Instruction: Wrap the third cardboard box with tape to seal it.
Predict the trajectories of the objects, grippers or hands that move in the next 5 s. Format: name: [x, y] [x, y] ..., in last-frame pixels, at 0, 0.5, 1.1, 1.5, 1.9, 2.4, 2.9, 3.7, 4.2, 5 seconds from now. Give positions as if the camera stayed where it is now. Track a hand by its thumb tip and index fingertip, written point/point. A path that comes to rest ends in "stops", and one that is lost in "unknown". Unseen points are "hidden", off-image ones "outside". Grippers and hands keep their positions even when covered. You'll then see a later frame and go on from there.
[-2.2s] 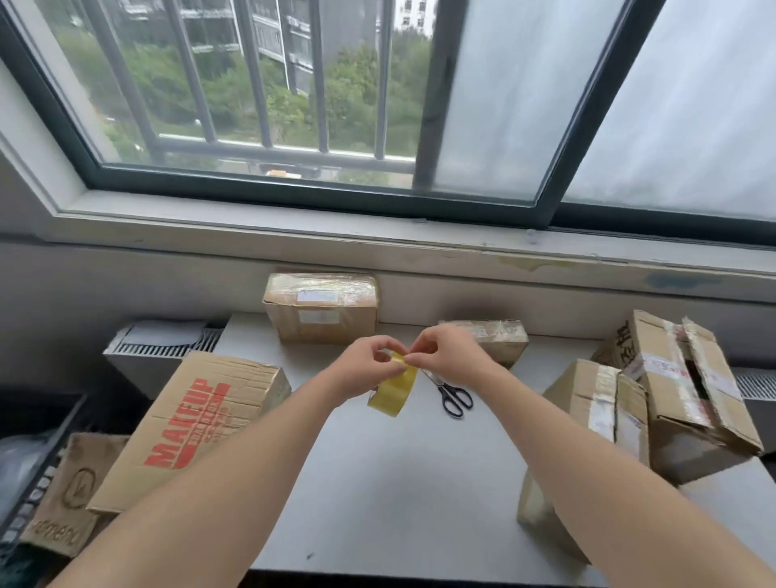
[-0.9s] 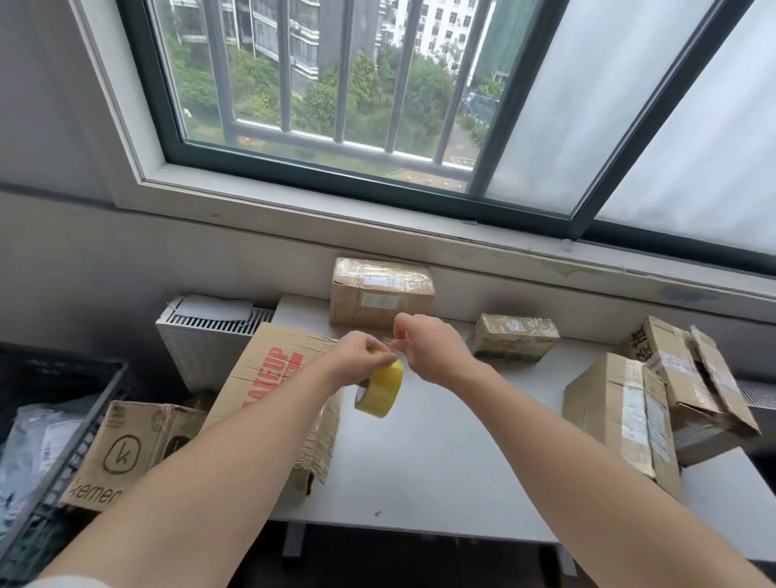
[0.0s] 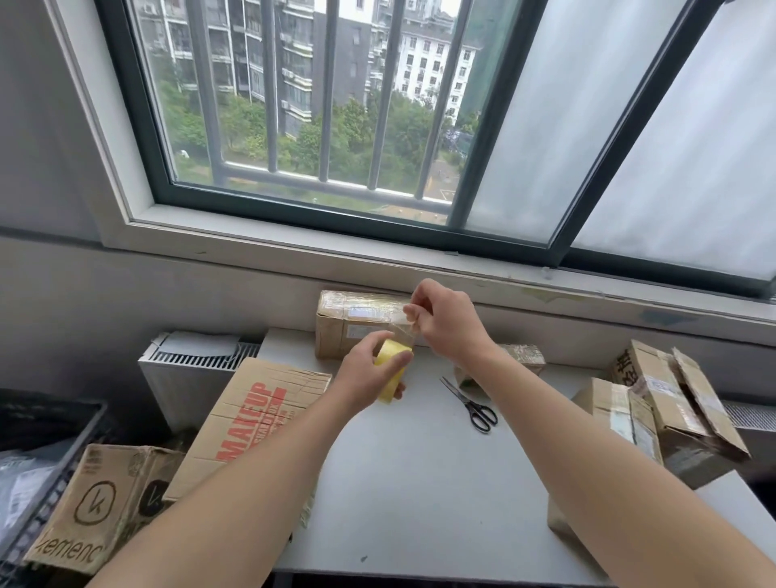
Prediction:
yellow tape roll: [392, 369] [393, 391] [397, 396] [403, 414] [427, 367] [426, 439] [414, 407] [414, 410] [405, 443] [401, 446]
cardboard box with red MAKEUP print: [249, 427] [249, 427] [257, 431] [277, 402] [346, 403] [350, 405] [339, 394] [350, 397] stops
left hand: [409, 354]/[397, 336] [399, 375]/[393, 360] [322, 493]/[315, 412] [322, 430]/[308, 372] [345, 402]/[353, 367] [368, 407]/[356, 368] [354, 394]/[339, 375] [360, 426]/[337, 397] [362, 415]/[340, 384] [377, 393]/[345, 383]
right hand: [408, 306]/[417, 309] [425, 289]/[433, 294] [399, 339]/[409, 342] [411, 320]/[422, 325] [438, 308]/[447, 315] [436, 332]/[446, 337] [421, 335]/[433, 341] [420, 346]/[430, 351] [418, 346]/[429, 353] [411, 356]/[421, 362]

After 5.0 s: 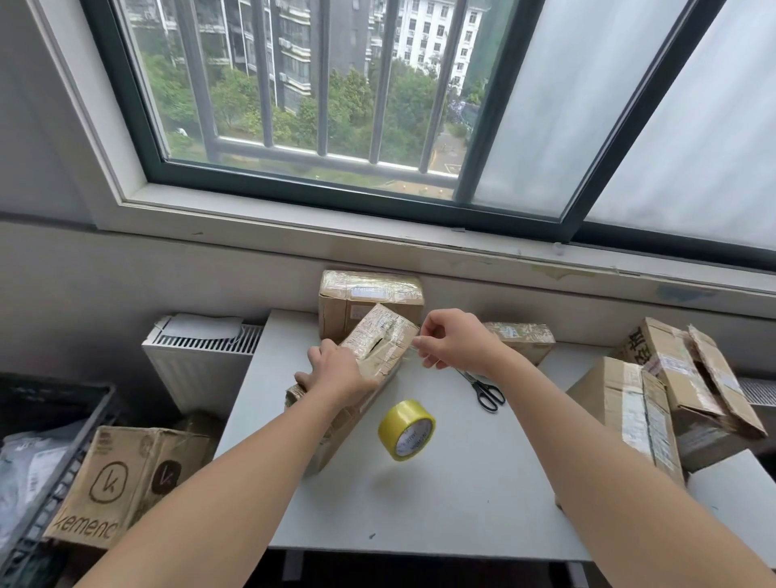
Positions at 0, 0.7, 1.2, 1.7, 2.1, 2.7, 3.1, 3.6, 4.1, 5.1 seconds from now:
yellow tape roll: [407, 430] [415, 425] [403, 437] [405, 414] [408, 443] [402, 436] [400, 422] [428, 453] [417, 479] [423, 478]
cardboard box with red MAKEUP print: [355, 378] [355, 369] [354, 367] [360, 368] [351, 375] [345, 371] [363, 378] [374, 379] stops
left hand: [382, 376]/[349, 366] [336, 375]/[341, 366] [326, 384]/[341, 377] [345, 368]/[355, 365] [351, 356]/[352, 353] [359, 372]/[352, 341] [371, 358]/[357, 333] [380, 358]/[360, 332] [385, 379]/[380, 350] [395, 433]/[406, 391]
right hand: [416, 338]/[426, 344] [419, 335]/[430, 342] [415, 344]/[425, 350] [419, 342]/[429, 349] [411, 351]/[422, 357] [408, 356]/[420, 361] [410, 353]/[421, 359] [432, 372]/[444, 375] [419, 408]/[429, 406] [426, 408]/[436, 406]

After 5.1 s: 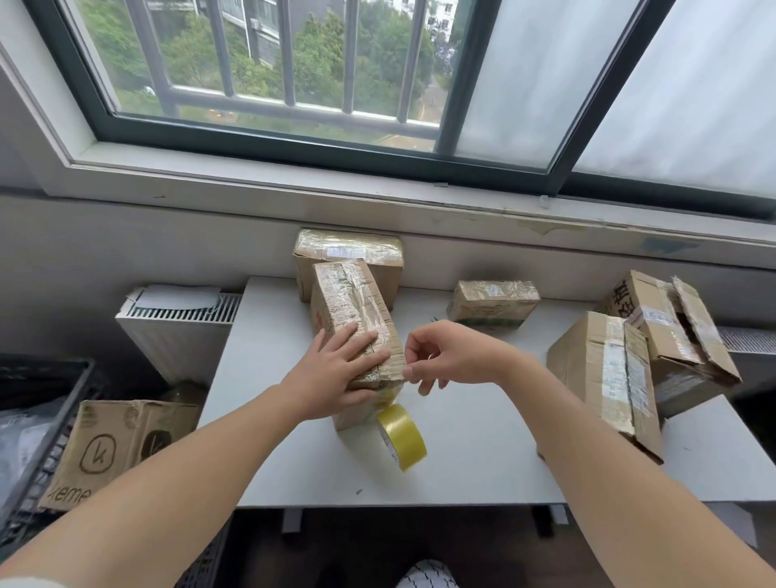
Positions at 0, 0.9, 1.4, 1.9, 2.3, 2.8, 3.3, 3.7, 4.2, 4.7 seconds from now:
yellow tape roll: [401, 438] [412, 427] [463, 448] [462, 398] [454, 379] [367, 411] [376, 386] [445, 406] [437, 435] [383, 361]
cardboard box with red MAKEUP print: [356, 343] [361, 349] [331, 412] [395, 412] [406, 402] [402, 381] [387, 366] [388, 361] [391, 367] [410, 387]
left hand: [375, 395]/[387, 353] [328, 375]/[406, 334] [405, 361]/[385, 303] [378, 341]/[358, 330] [386, 333]/[365, 323] [365, 321]/[349, 308] [361, 314]/[349, 301] [360, 304]/[348, 292] [364, 311]/[352, 296] [378, 319]/[363, 302]
right hand: [403, 370]/[414, 367] [417, 352]/[428, 349] [458, 357]/[469, 357] [450, 332]/[462, 330] [450, 293]/[463, 291] [378, 311]/[390, 308] [407, 297]/[418, 292] [465, 342]/[472, 334] [398, 302]/[407, 300] [354, 280]/[363, 279]

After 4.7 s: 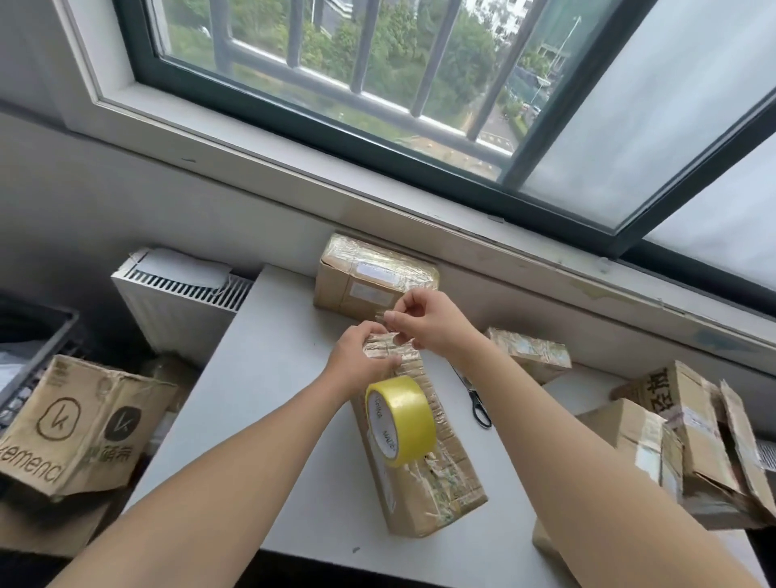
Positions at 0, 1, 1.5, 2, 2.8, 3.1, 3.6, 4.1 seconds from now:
yellow tape roll: [400, 421] [451, 371] [493, 476] [492, 456] [559, 453] [552, 564] [502, 499] [471, 488]
cardboard box with red MAKEUP print: [418, 446] [413, 433] [407, 429] [409, 450] [414, 434] [411, 401] [386, 399] [391, 403]
left hand: [399, 359]/[386, 334] [401, 360]/[388, 335] [403, 353]/[392, 329] [363, 438]/[381, 341] [413, 400]/[415, 349] [417, 402]/[428, 350] [393, 412]/[445, 319] [399, 410]/[455, 332]
right hand: [387, 316]/[398, 318] [492, 316]/[504, 318] [531, 359]/[546, 358] [528, 373]/[543, 374] [594, 385]/[611, 386] [583, 393]/[600, 393] [543, 397]/[554, 392] [439, 359]/[451, 356]

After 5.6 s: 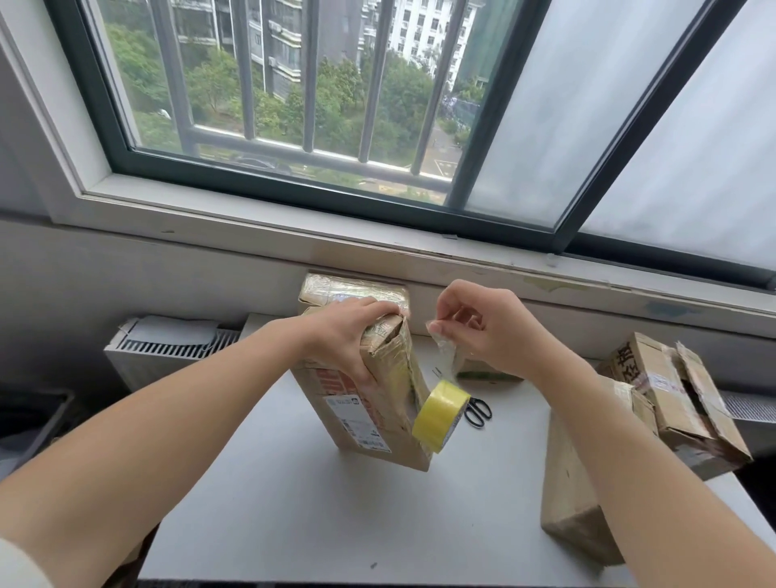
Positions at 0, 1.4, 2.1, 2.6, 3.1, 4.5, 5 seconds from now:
yellow tape roll: [441, 416] [425, 447] [435, 428] [448, 463] [434, 467] [449, 466] [445, 464]
cardboard box with red MAKEUP print: [365, 394] [368, 352] [378, 330] [379, 370] [372, 393] [375, 421] [370, 422]
left hand: [374, 391]/[398, 311] [374, 366]/[443, 300] [372, 340]/[457, 279] [387, 370]/[455, 305] [362, 387]/[422, 319] [404, 402]/[425, 336] [397, 405]/[404, 301]
right hand: [431, 328]/[443, 322] [448, 351]/[458, 334] [451, 318]/[466, 308] [434, 314]/[448, 309] [445, 341]/[456, 336] [412, 338]/[412, 335] [385, 336]/[394, 337]

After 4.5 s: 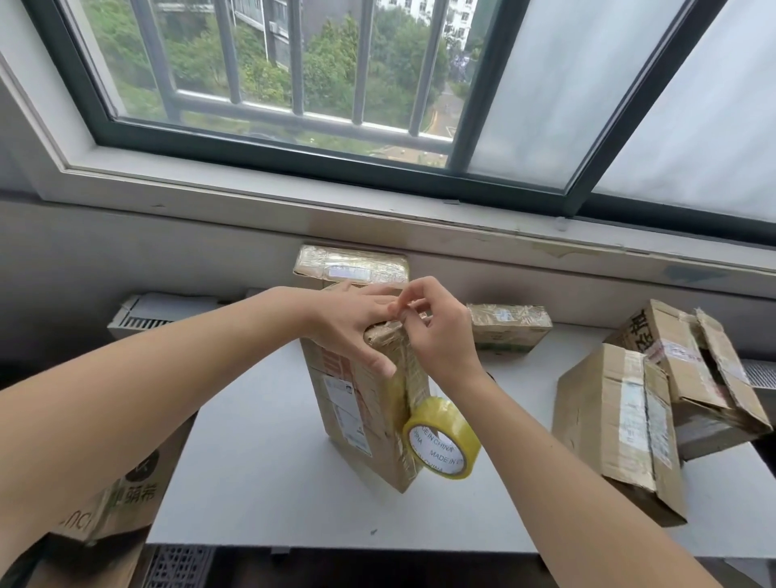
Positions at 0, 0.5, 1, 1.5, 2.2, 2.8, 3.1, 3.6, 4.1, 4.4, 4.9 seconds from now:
yellow tape roll: [441, 439] [437, 436] [447, 446] [444, 442] [357, 359] [339, 365] [360, 357] [454, 379] [482, 386] [470, 394] [461, 403]
cardboard box with red MAKEUP print: [365, 394] [360, 394] [365, 398] [362, 398] [332, 368] [342, 398] [347, 391] [354, 377] [357, 373] [358, 373] [349, 365]
left hand: [392, 374]/[420, 306] [386, 378]/[396, 270] [400, 390]/[406, 274] [400, 363]/[408, 301] [287, 298]/[289, 296] [308, 398]/[330, 315] [314, 391]/[335, 310] [316, 383]/[337, 312] [318, 382]/[334, 310] [320, 383]/[333, 310] [393, 403]/[386, 323]
right hand: [403, 308]/[402, 305] [375, 307]/[384, 307] [383, 327]/[414, 312] [397, 318]/[409, 293] [354, 356]/[345, 318] [331, 360]/[321, 332] [362, 350]/[331, 319] [443, 368]/[409, 348] [468, 383]/[437, 355] [459, 389]/[433, 359] [451, 399]/[434, 361]

